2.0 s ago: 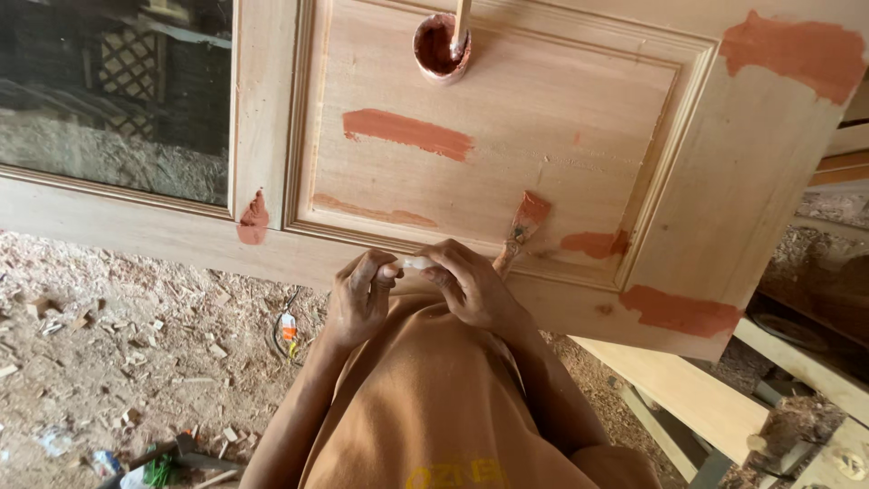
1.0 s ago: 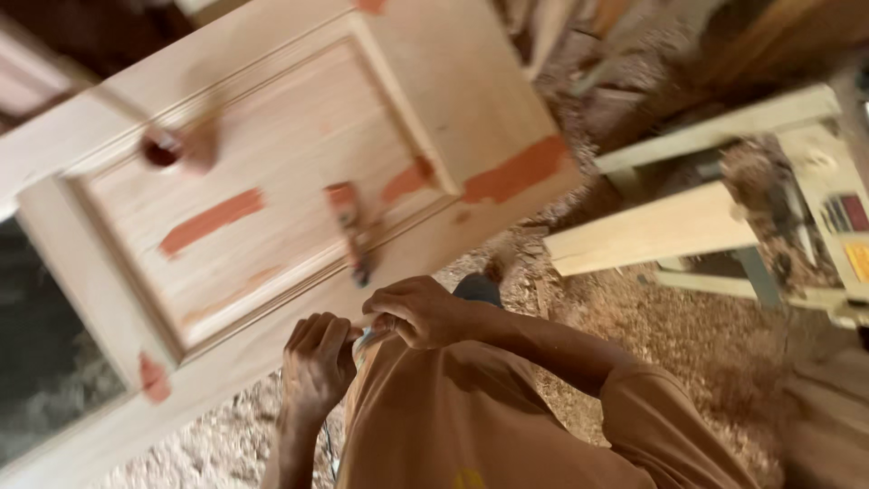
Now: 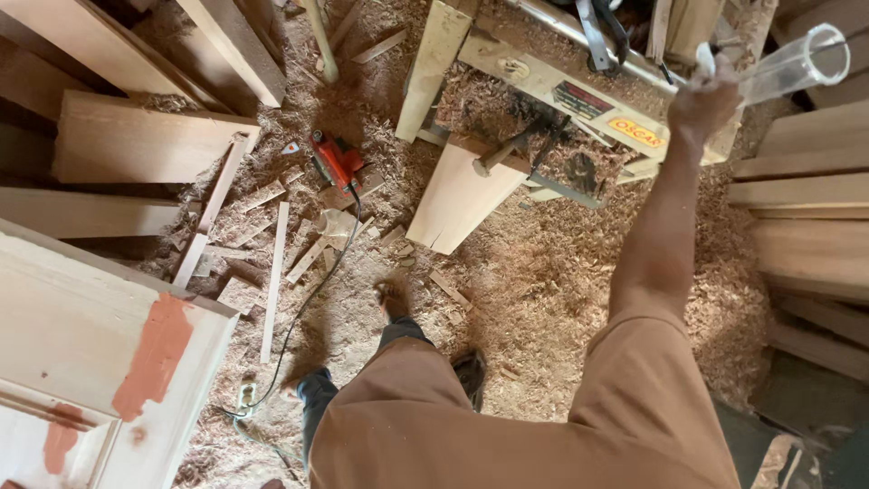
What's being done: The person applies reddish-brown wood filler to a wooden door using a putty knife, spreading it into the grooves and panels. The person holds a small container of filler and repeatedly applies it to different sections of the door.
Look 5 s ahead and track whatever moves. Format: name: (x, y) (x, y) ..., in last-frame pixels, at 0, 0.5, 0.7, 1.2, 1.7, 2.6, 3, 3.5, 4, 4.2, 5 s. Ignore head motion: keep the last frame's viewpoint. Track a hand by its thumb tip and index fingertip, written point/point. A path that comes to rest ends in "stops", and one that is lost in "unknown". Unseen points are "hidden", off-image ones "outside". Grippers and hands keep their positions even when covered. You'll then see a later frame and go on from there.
left hand: (298, 412)/(286, 409) (280, 436)/(268, 416) (274, 401)/(277, 399) (168, 434)/(170, 431) (119, 371)/(128, 376) outside outside outside outside outside outside
right hand: (701, 67)/(701, 62) (561, 158)/(559, 162) (427, 230)/(430, 236) (262, 261)/(266, 261) (78, 399)/(101, 383) outside outside outside outside outside outside

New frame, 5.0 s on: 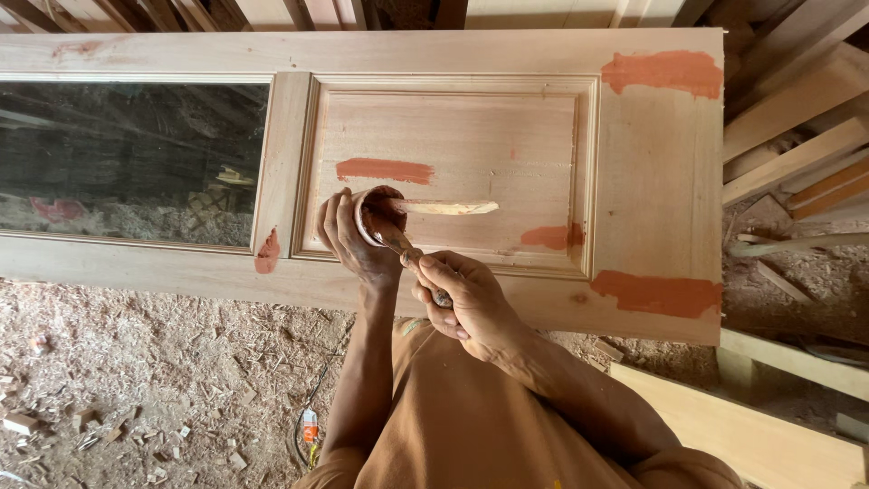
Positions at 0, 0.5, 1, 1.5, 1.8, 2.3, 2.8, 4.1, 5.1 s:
small cup of reddish wood filler: (380, 216) (388, 217) (301, 258) (281, 290) (300, 300) (310, 294) (313, 278) (329, 175) (196, 193)
putty knife: (405, 249) (410, 251) (507, 245) (451, 234) (444, 242) (356, 233) (430, 171) (370, 103) (481, 106)
wooden stirring stick: (443, 208) (445, 205) (295, 237) (277, 299) (295, 308) (305, 309) (304, 298) (342, 183) (131, 237)
left hand: (402, 205)/(345, 200) (391, 207)/(352, 202) (334, 243)/(289, 244) (314, 286)/(283, 270) (331, 307)/(306, 281) (343, 304)/(318, 277) (351, 287)/(319, 265) (374, 188)/(337, 166) (248, 209)/(225, 206)
right hand: (427, 260)/(414, 277) (450, 280)/(427, 288) (517, 263)/(513, 265) (455, 245)/(454, 246) (459, 244)/(450, 253) (368, 241)/(368, 244) (441, 182)/(435, 186) (393, 105)/(385, 114) (491, 109)/(485, 118)

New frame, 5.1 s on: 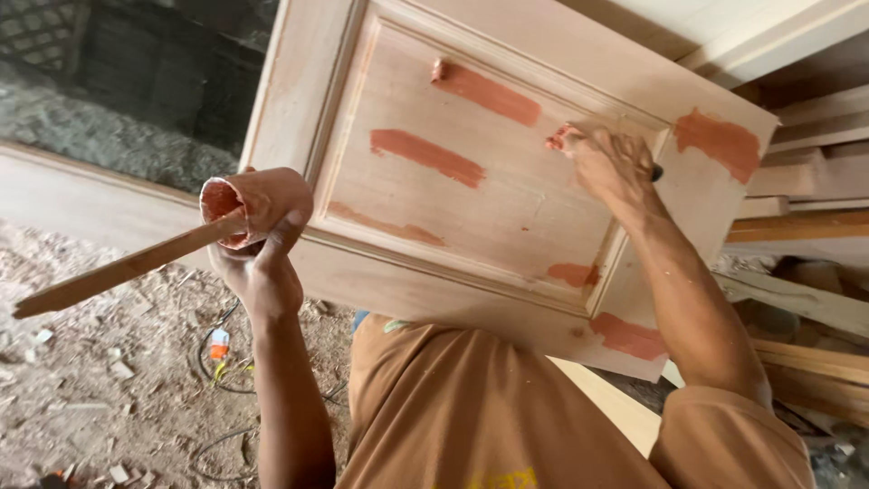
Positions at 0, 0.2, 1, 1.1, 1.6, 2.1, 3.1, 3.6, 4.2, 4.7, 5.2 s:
small cup of reddish wood filler: (253, 205) (272, 255) outside outside outside (306, 272) (257, 262) (278, 258) (297, 245) (302, 240) (391, 298)
putty knife: (572, 140) (563, 151) (572, 245) (572, 245) (572, 245) (561, 201) (456, 111) (563, 159) (463, 102) (647, 292) (615, 346)
wooden stirring stick: (133, 265) (229, 294) (441, 411) (441, 411) (441, 411) (327, 209) (244, 203) (253, 197) (259, 192) (250, 187) (361, 270)
left hand: (295, 214)/(243, 186) (310, 248)/(265, 224) (440, 485)/(387, 447) outside/(403, 435) (388, 365)/(355, 346) (315, 237)/(271, 201) (292, 223)/(202, 193) (296, 226)/(207, 188) (297, 232)/(229, 192) (289, 225)/(234, 184) (347, 266)/(294, 238)
right hand: (578, 147)/(561, 146) (572, 171)/(566, 156) (446, 385)/(385, 368) (477, 371)/(408, 361) (502, 348)/(458, 305) (550, 220)/(567, 200) (452, 128)/(472, 126) (571, 167)/(553, 172) (440, 99)/(441, 94) (649, 292)/(635, 265) (625, 348)/(600, 343)

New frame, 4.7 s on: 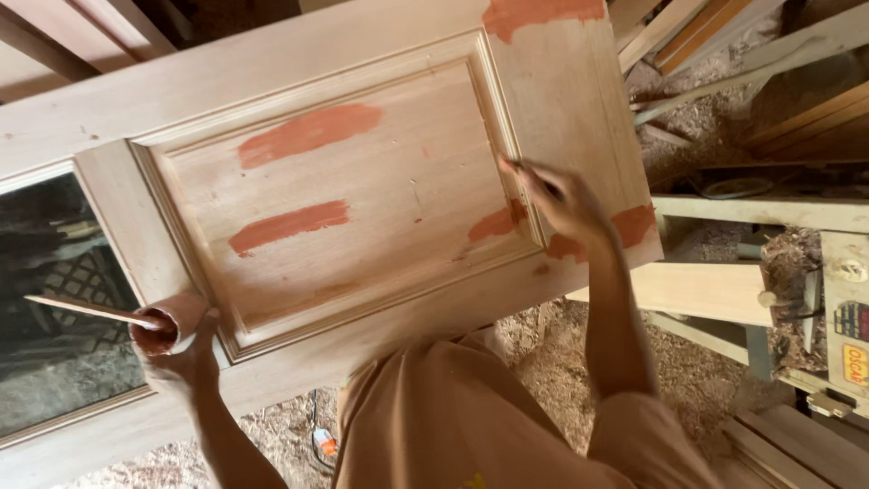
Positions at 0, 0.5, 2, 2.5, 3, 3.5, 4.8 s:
small cup of reddish wood filler: (168, 325) (267, 328) outside outside outside outside outside
putty knife: (523, 173) (563, 239) (309, 348) (135, 424) (127, 417) (162, 394) (155, 411)
wooden stirring stick: (92, 310) (218, 320) outside outside outside outside outside
left hand: (215, 315)/(148, 310) (273, 319)/(214, 324) (255, 458)/(211, 447) outside (81, 462)/(33, 478) (60, 461)/(5, 473) (69, 459)/(20, 468)
right hand: (521, 172)/(502, 156) (573, 235)/(552, 246) (324, 350)/(320, 352) (162, 420)/(157, 406) (151, 403)/(139, 402) (170, 399)/(185, 391) (165, 422)/(178, 403)

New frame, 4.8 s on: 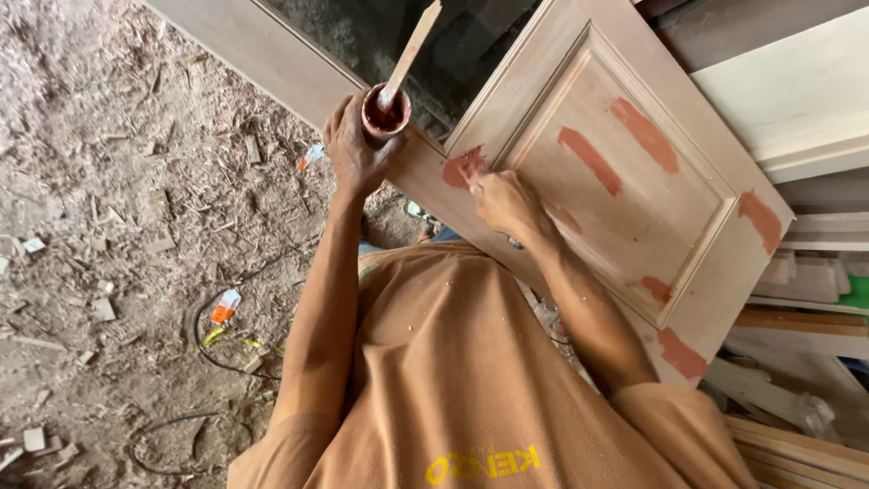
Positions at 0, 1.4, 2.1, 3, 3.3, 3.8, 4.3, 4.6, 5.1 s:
putty knife: (475, 177) (503, 181) (472, 176) (495, 207) (482, 194) (503, 147) (475, 188) (494, 154) (515, 179)
right hand: (477, 192)/(481, 188) (515, 191)/(513, 165) (471, 188)/(473, 193) (492, 207)/(499, 215) (494, 210)/(499, 212) (502, 157)/(501, 165) (467, 183)/(460, 192) (482, 161)/(499, 169) (507, 178)/(495, 176)

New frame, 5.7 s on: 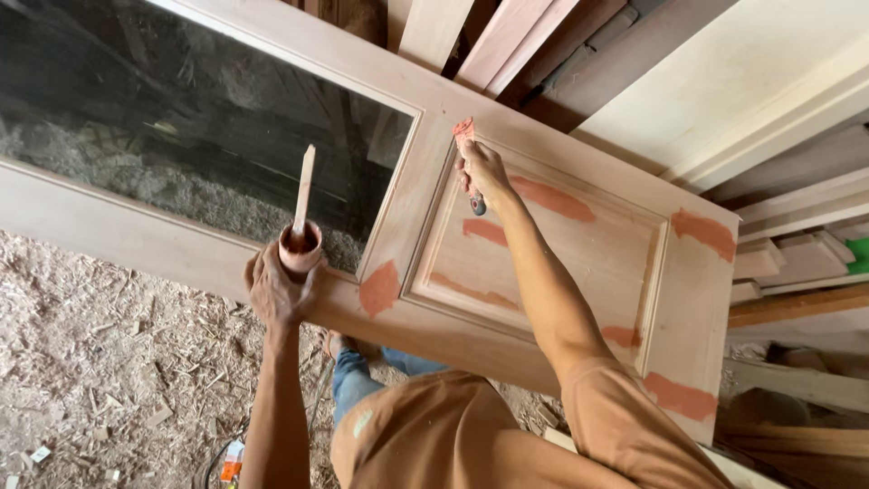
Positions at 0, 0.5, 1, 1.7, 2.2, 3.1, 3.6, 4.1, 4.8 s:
small cup of reddish wood filler: (300, 244) (309, 262) (305, 261) (309, 261) (311, 260) (313, 258) (315, 254) (320, 249) (316, 254)
putty knife: (467, 151) (495, 72) (459, 110) (459, 119) (463, 124) (477, 125) (482, 125) (475, 104) (468, 110)
wooden stirring stick: (304, 190) (303, 215) (298, 211) (306, 210) (310, 209) (311, 205) (312, 202) (319, 198) (311, 204)
left hand: (321, 263)/(275, 239) (332, 270)/(288, 246) (329, 269)/(285, 245) (330, 273)/(289, 249) (332, 272)/(292, 250) (336, 267)/(292, 246) (339, 262)/(294, 240) (343, 262)/(301, 236) (338, 262)/(292, 239)
right hand: (469, 145)/(458, 155) (496, 66)/(485, 74) (460, 128)/(462, 113) (455, 122)/(462, 133) (455, 131)/(463, 138) (491, 137)/(481, 134) (485, 132)/(477, 142) (484, 113)/(470, 120) (468, 121)/(469, 120)

